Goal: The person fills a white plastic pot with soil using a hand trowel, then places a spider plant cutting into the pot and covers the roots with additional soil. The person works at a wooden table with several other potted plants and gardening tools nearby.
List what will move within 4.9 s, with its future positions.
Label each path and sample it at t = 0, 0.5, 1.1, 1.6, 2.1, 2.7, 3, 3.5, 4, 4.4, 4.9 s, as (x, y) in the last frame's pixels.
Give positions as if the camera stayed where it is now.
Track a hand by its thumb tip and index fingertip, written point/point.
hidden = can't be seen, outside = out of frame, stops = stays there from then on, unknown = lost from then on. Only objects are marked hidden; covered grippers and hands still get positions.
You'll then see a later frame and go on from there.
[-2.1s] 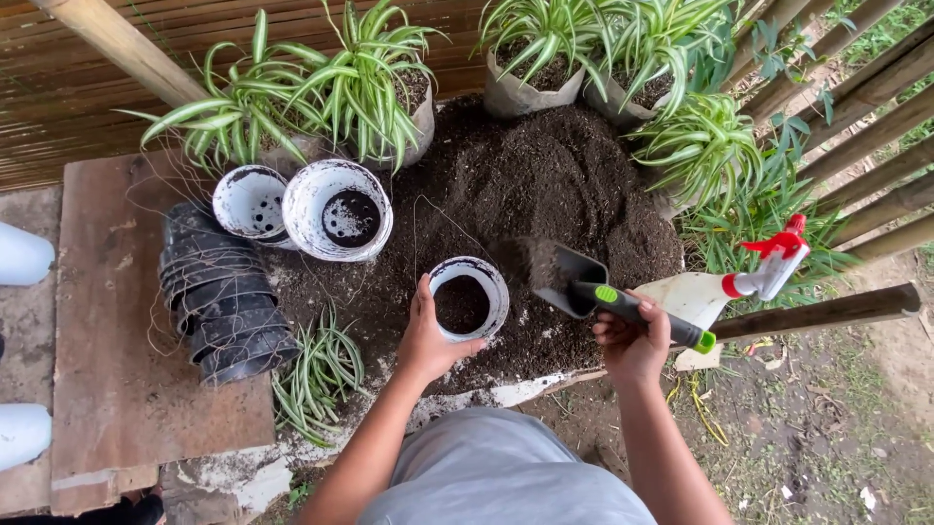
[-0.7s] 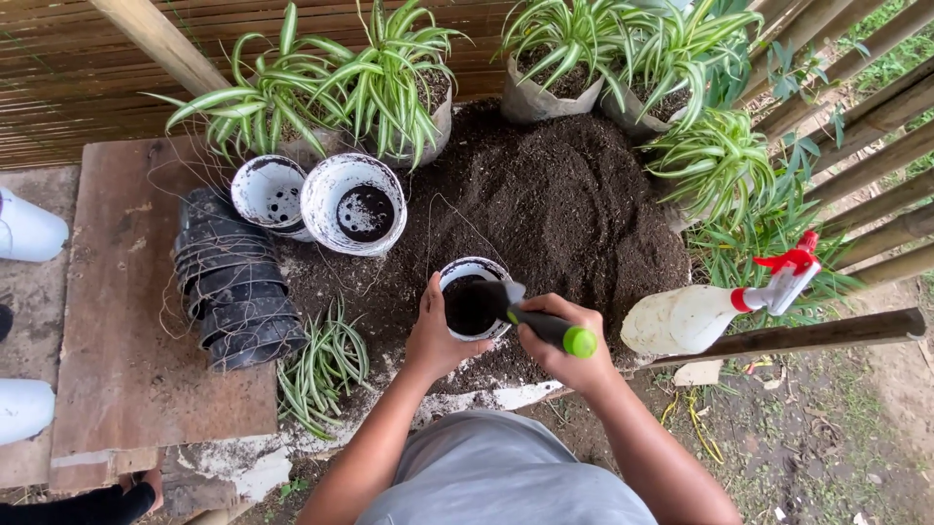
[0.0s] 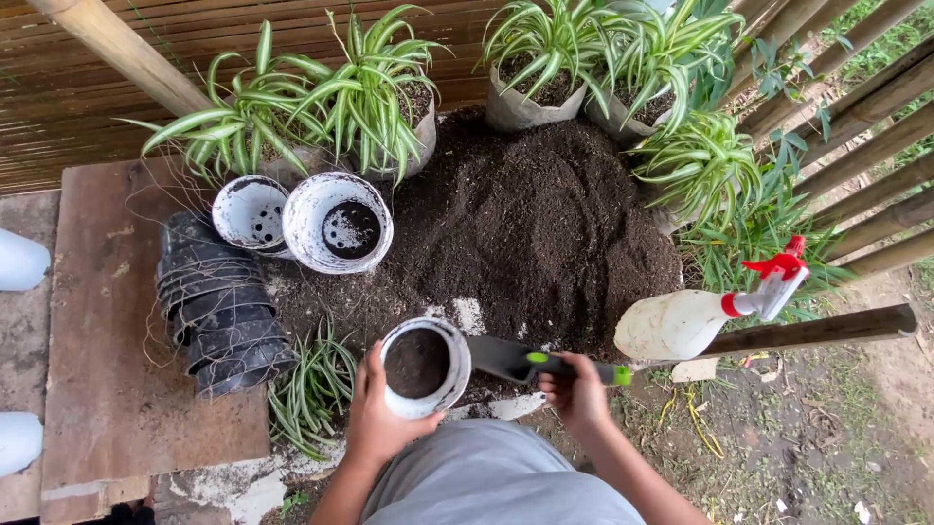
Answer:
small white plastic pot with soil: (422, 367) (413, 373) (445, 322) stops
black hand trowel with green accents: (534, 362) (482, 291) (591, 281) (576, 328) (596, 303) (578, 210) (553, 244) (634, 352) (586, 284) (601, 286) (545, 321)
left hand: (442, 416)/(380, 343) (434, 421)/(370, 348) (464, 371)/(400, 299) (471, 377)/(403, 304) (468, 374)/(401, 304) (471, 376)/(402, 306) (470, 374)/(401, 305) (467, 364)/(400, 297) stops
right hand: (561, 357)/(550, 360) (506, 295)/(504, 295) (634, 289)/(618, 287) (597, 339)/(594, 328) (621, 323)/(624, 306) (583, 230)/(588, 201) (555, 275)/(552, 254) (657, 370)/(659, 358) (612, 297)/(605, 288) (641, 293)/(627, 283) (574, 312)/(565, 304)

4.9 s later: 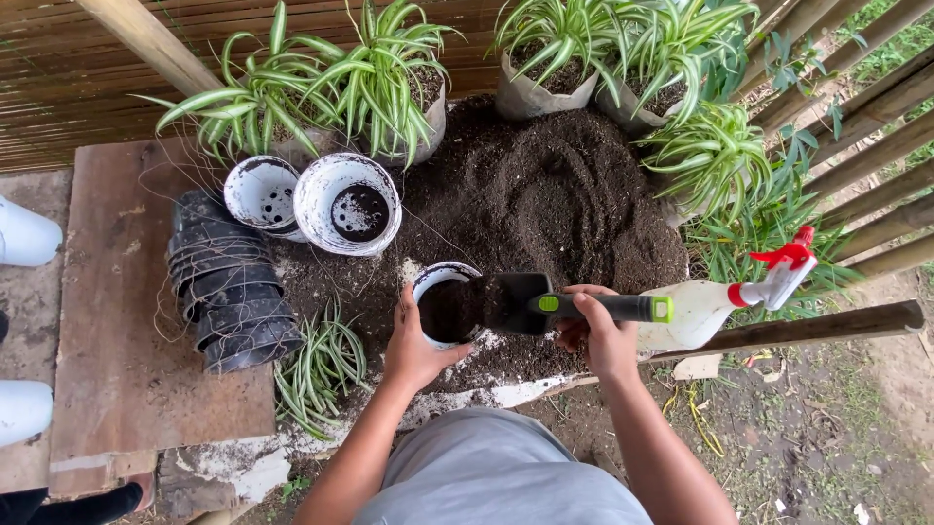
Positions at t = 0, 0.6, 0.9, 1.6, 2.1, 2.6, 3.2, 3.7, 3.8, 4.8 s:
small white plastic pot with soil: (450, 305) (452, 305) (451, 305) (444, 312) (424, 350) (419, 361) (452, 311) (454, 294) stops
black hand trowel with green accents: (549, 305) (490, 333) (502, 310) (547, 318) (589, 237) (504, 319) (571, 242) (635, 372) (614, 352) (608, 218)
left hand: (476, 348)/(409, 281) (479, 350)/(411, 285) (478, 346)/(409, 281) (466, 354)/(396, 292) (445, 394)/(377, 327) (436, 411)/(374, 332) (465, 366)/(411, 287) (471, 344)/(410, 272) stops
right hand: (579, 296)/(570, 289) (496, 353)/(488, 336) (511, 327)/(506, 310) (566, 318)/(565, 315) (620, 235)/(611, 247) (529, 313)/(522, 311) (606, 247)/(590, 244) (662, 388)/(657, 375) (633, 365)/(630, 355) (607, 239)/(617, 216)

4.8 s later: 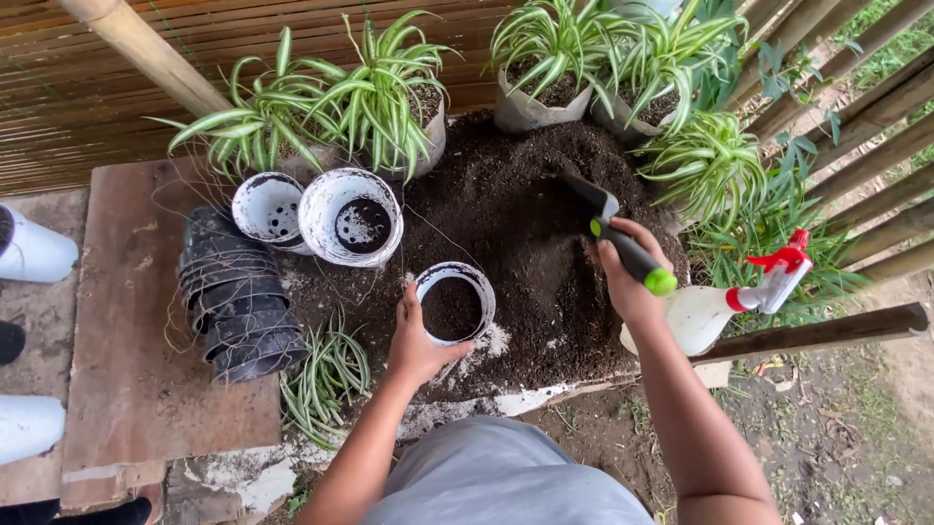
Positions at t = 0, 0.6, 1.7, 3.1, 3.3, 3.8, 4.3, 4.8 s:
black hand trowel with green accents: (604, 223) (546, 274) (607, 283) (553, 299) (544, 303) (506, 304) (613, 361) (576, 314)
left hand: (475, 353)/(410, 286) (474, 351)/(408, 284) (481, 351)/(414, 281) (460, 351)/(419, 313) (455, 346)/(403, 304) (460, 348)/(414, 308) stops
right hand: (605, 244)/(614, 220) (544, 309)/(538, 283) (632, 297)/(627, 286) (585, 292)/(577, 285) (565, 299)/(561, 289) (508, 324)/(504, 306) (643, 363)/(636, 365) (596, 323)/(592, 315)

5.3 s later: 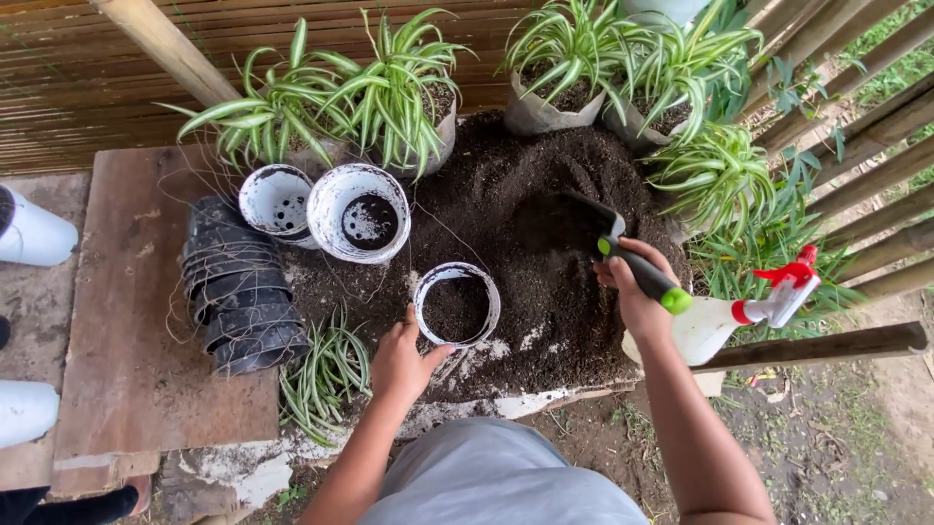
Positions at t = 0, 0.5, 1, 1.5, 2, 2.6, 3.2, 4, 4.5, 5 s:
black hand trowel with green accents: (610, 241) (523, 202) (554, 262) (634, 404) (604, 317) (562, 214) (606, 324) (598, 283) (589, 303) (550, 316)
right hand: (613, 258)/(621, 240) (527, 230)/(515, 210) (559, 290)/(550, 270) (659, 423)/(660, 418) (625, 332)/(627, 331) (559, 250)/(556, 232) (597, 354)/(609, 349) (618, 298)/(622, 294) (623, 314)/(621, 304) (580, 319)/(581, 310)

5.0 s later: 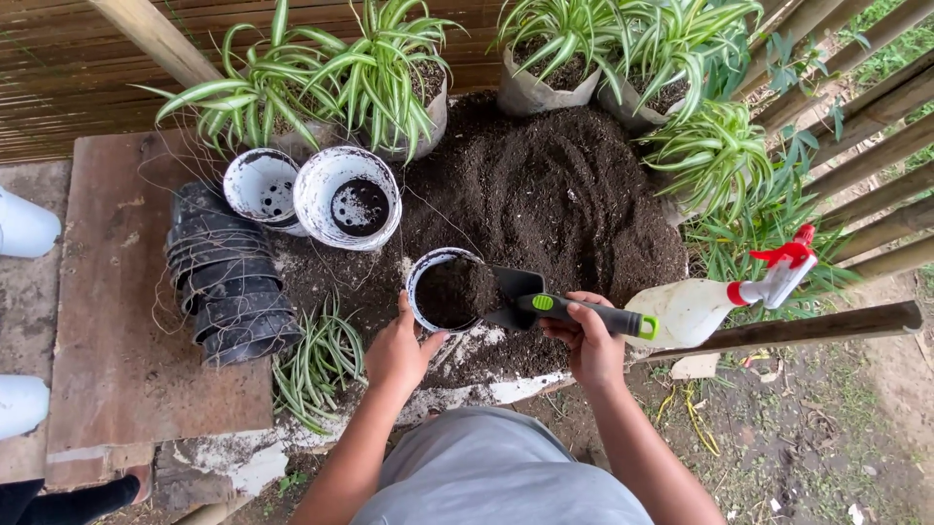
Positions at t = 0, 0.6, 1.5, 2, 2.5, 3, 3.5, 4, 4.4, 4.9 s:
black hand trowel with green accents: (543, 303) (553, 302) (505, 304) (584, 281) (590, 312) (599, 255) (536, 249) (613, 348) (584, 271) (588, 293)
right hand: (573, 306)/(574, 297) (580, 306)/(581, 296) (512, 332)/(512, 319) (605, 288)/(610, 281) (611, 322)/(610, 322) (607, 268)/(622, 258) (540, 296)/(528, 282) (634, 370)/(642, 371) (603, 284)/(608, 285) (625, 305)/(625, 297)

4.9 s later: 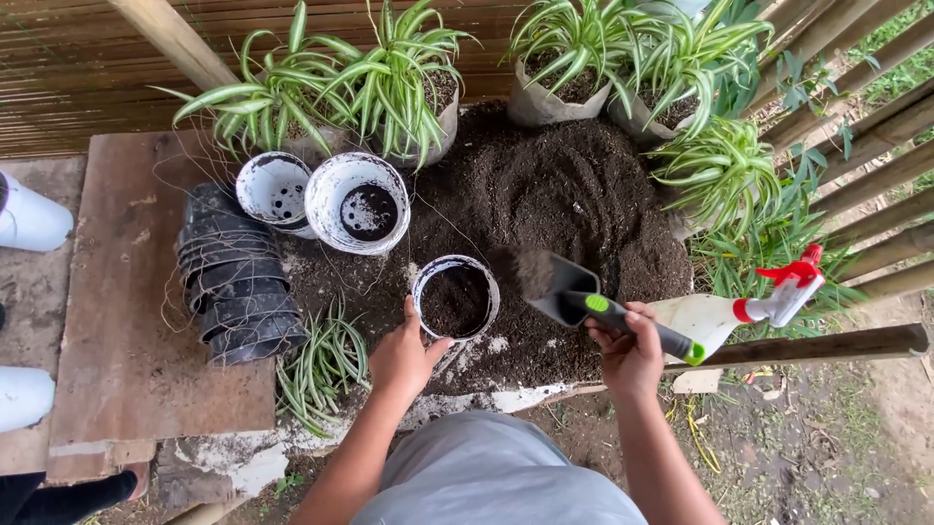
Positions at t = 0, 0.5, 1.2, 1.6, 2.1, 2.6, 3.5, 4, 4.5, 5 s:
black hand trowel with green accents: (594, 303) (542, 309) (553, 313) (557, 309) (586, 325) (500, 317) (556, 267) stops
small spider plant cutting: hidden hidden hidden hidden hidden hidden hidden (376, 316) (401, 296) (409, 283)
left hand: (452, 342)/(410, 304) (453, 344)/(410, 302) (453, 343)/(410, 300) (452, 345)/(409, 302) (451, 340)/(406, 300) (360, 375)/(349, 365) (367, 352)/(364, 351) (381, 339)/(375, 328) (409, 317)/(405, 312) (415, 294)/(413, 292)
right hand: (631, 316)/(631, 308) (574, 311)/(576, 304) (580, 315)/(583, 306) (567, 343)/(576, 330) (603, 348)/(615, 342) (515, 365)/(507, 349) (461, 347)/(445, 324) (427, 348)/(439, 283) (436, 347)/(448, 288) (427, 342)/(445, 292)

